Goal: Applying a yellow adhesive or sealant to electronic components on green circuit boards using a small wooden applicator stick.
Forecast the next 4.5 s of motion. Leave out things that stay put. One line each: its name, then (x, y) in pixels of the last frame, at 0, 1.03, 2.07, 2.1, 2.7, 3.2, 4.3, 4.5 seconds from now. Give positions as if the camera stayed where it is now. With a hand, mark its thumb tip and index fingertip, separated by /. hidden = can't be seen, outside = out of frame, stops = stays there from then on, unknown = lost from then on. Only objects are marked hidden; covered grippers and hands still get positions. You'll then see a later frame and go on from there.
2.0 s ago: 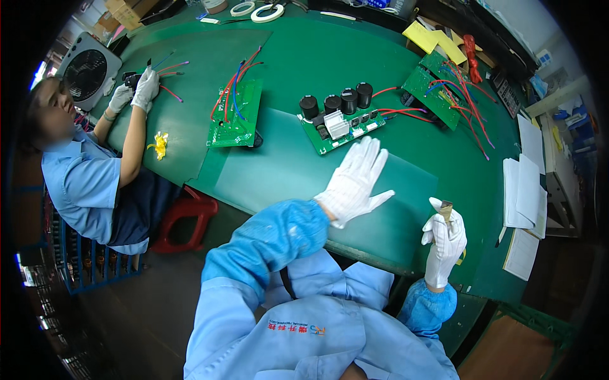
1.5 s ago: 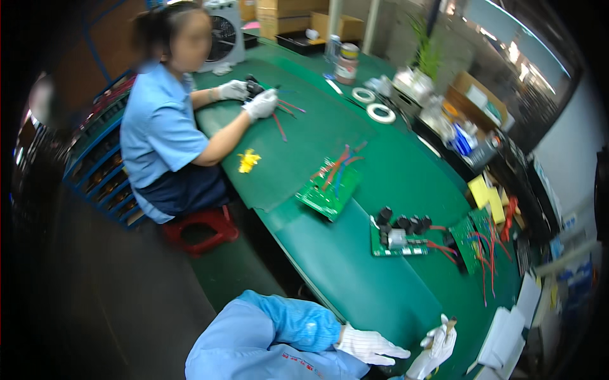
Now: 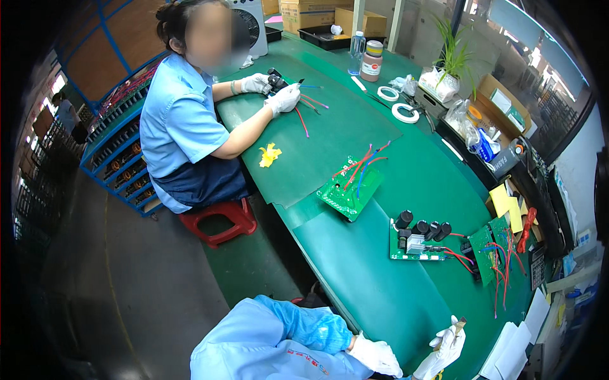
green circuit board with four black capacitors and heatsink: (419, 240) (419, 240) (419, 245) (419, 245) (415, 258) (420, 263) (415, 261) (415, 260)
small tan applicator stick with dark tip: (460, 327) (470, 271) (449, 278) (449, 278) (452, 299) (442, 305) (402, 293) (401, 287)
left hand: (390, 374)/(397, 375) (396, 217)/(391, 215) (400, 225)/(406, 226) (399, 224)/(406, 226) (395, 237)/(399, 236) (397, 230)/(402, 234) (395, 225)/(396, 234) (394, 223)/(395, 233)
right hand: (453, 328)/(454, 320) (461, 269)/(463, 261) (444, 271)/(440, 265) (443, 272)/(440, 266) (449, 289)/(449, 278) (438, 294)/(439, 283) (397, 303)/(405, 294) (396, 298)/(409, 287)

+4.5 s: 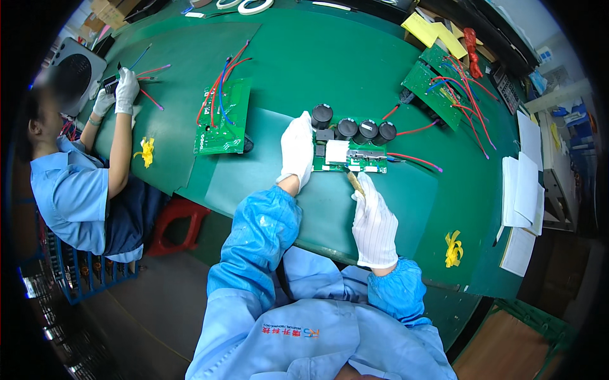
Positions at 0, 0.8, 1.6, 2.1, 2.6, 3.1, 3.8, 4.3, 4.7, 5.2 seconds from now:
small tan applicator stick with dark tip: (355, 182) (348, 183) (338, 190) (384, 189) (374, 200) (371, 200) (367, 179) (411, 187) (394, 182) (389, 176)
left hand: (304, 116)/(314, 125) (303, 116)/(312, 125) (303, 118)/(308, 123) (312, 122)/(314, 115) (312, 124)/(315, 114) (314, 121)/(314, 116) (313, 120)/(313, 116) (312, 120)/(312, 116) stops
right hand: (357, 196)/(363, 177) (350, 198)/(357, 175) (344, 208)/(345, 186) (392, 200)/(388, 178) (376, 190)/(374, 164) (376, 190)/(368, 161) (360, 185)/(358, 162) (398, 187)/(403, 180) (393, 191)/(399, 175) (393, 181)/(393, 168)

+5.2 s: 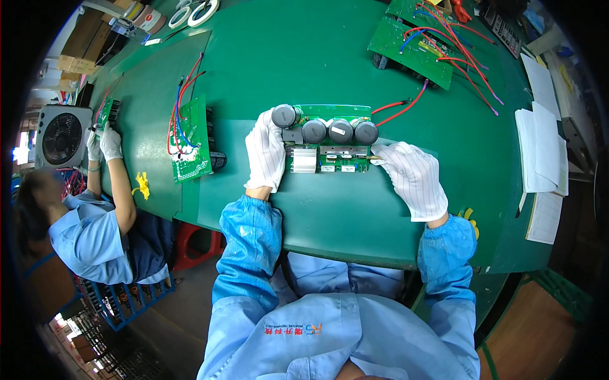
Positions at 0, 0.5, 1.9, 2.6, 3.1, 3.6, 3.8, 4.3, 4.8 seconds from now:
small tan applicator stick with dark tip: (376, 159) (373, 161) (365, 166) (370, 161) (368, 160) (383, 166) (383, 171) (368, 173) (364, 171)
right hand: (383, 164)/(379, 149) (387, 166)/(383, 153) (384, 168)/(379, 160) (359, 166)/(378, 142) (363, 165)/(375, 141) (380, 171)/(388, 148) (397, 189)/(391, 162) (395, 193)/(379, 167) (392, 186)/(376, 163)

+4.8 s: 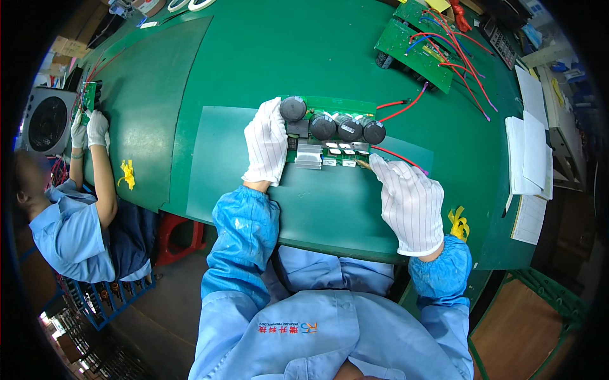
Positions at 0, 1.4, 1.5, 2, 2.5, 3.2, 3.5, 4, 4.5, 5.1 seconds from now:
small tan applicator stick with dark tip: (364, 165) (356, 162) (356, 161) (355, 160) (357, 161) (358, 158) (356, 159) (356, 161) (374, 174) (371, 167)
right hand: (391, 182)/(378, 158) (384, 173)/(371, 157) (383, 172)/(371, 157) (382, 168)/(368, 153) (380, 164)/(373, 155) (386, 162)/(376, 153) (383, 161)/(377, 156) (390, 178)/(374, 156) (400, 197)/(391, 175) (395, 179)/(388, 163)

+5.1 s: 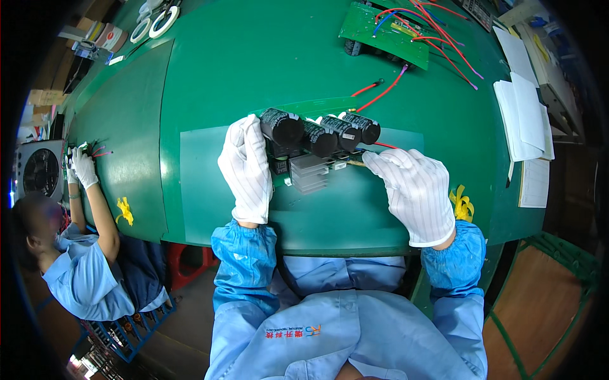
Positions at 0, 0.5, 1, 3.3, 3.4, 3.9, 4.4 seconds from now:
small tan applicator stick with dark tip: (357, 163) (354, 165) (358, 170) (333, 164) stops
right hand: (384, 171)/(374, 157) (384, 180)/(373, 162) (382, 190)/(374, 174) (366, 170)/(349, 154) (366, 173)/(348, 154) (372, 173)/(348, 155) (367, 171)/(350, 155)

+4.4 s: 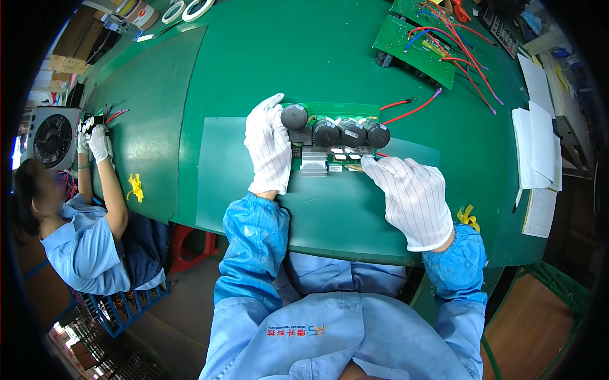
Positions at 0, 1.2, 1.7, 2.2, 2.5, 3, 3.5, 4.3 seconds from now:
small tan applicator stick with dark tip: (356, 168) (391, 161) (391, 163) (379, 161) (374, 160) (373, 157) (369, 160) (361, 160)
right hand: (385, 180)/(371, 162) (412, 171)/(402, 153) (410, 167)/(400, 154) (406, 169)/(390, 153) (404, 168)/(388, 153) (404, 173)/(388, 152) (399, 174)/(382, 152) (391, 176)/(375, 154)

